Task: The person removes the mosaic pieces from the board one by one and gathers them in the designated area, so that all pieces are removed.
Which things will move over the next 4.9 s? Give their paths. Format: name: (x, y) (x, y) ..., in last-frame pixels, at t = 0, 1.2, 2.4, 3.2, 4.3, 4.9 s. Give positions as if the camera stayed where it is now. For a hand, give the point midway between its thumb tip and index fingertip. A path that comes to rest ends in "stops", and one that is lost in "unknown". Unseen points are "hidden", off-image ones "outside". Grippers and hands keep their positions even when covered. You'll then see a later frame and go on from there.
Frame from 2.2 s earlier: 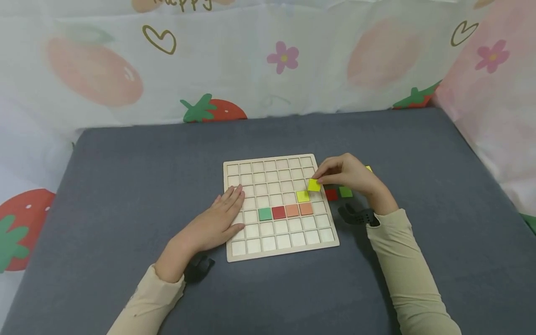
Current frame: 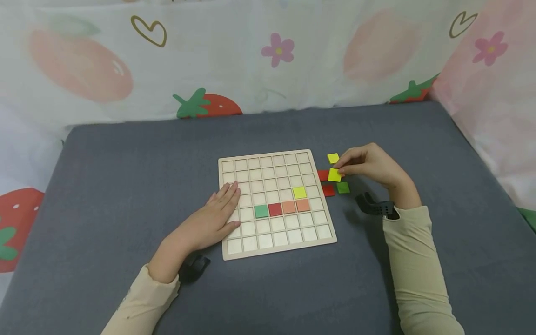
yellow square tile: (334, 175) (350, 179) (356, 182) stops
right hand: (329, 171) (341, 173) (348, 177) (347, 178) (348, 177) (344, 174)

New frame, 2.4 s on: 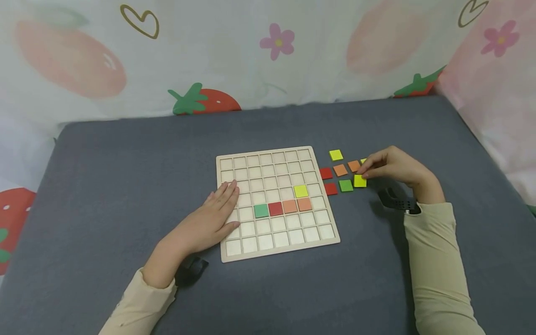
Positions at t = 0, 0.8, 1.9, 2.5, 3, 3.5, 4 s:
right hand: (351, 175) (350, 176) (351, 175) (347, 172) (332, 172) (317, 178) (310, 181)

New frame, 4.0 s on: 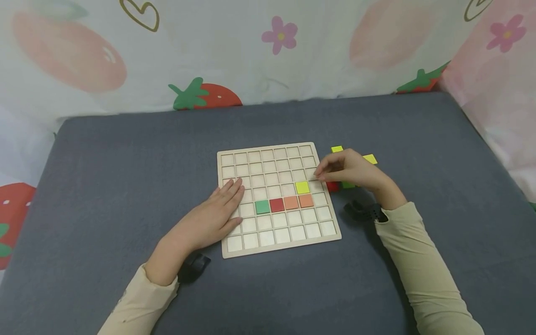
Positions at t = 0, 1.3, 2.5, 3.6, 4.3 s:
right hand: (311, 178) (300, 182) stops

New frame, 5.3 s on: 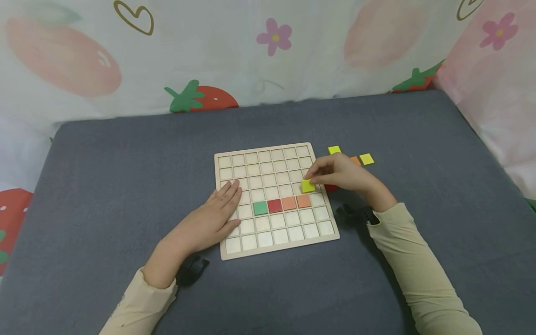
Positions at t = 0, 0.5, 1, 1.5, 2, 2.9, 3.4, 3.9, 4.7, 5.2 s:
yellow square tile: (308, 186) (313, 184) (316, 182) (319, 180) (322, 179) (329, 177) (334, 176) (339, 175) (343, 174) (347, 174)
right hand: (303, 181) (307, 178) (310, 176) (313, 175) (316, 175) (322, 173) (327, 173) (331, 170) (335, 169) (339, 169)

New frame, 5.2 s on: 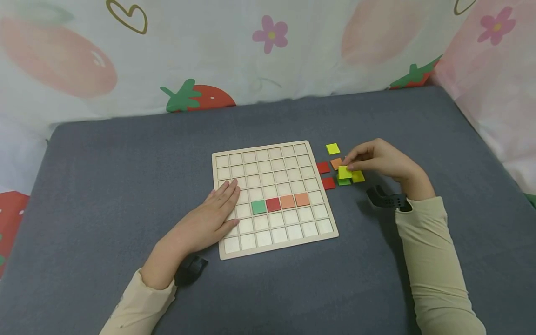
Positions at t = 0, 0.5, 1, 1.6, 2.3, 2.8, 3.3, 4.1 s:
yellow square tile: (345, 172) (347, 172) (352, 171) (355, 171) (365, 170) (370, 170) stops
right hand: (337, 167) (339, 167) (343, 165) (347, 166) (356, 165) (360, 165) stops

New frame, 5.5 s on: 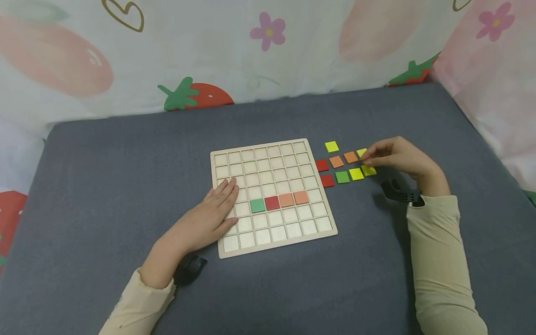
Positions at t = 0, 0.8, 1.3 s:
right hand: (354, 162) (323, 171) (310, 180)

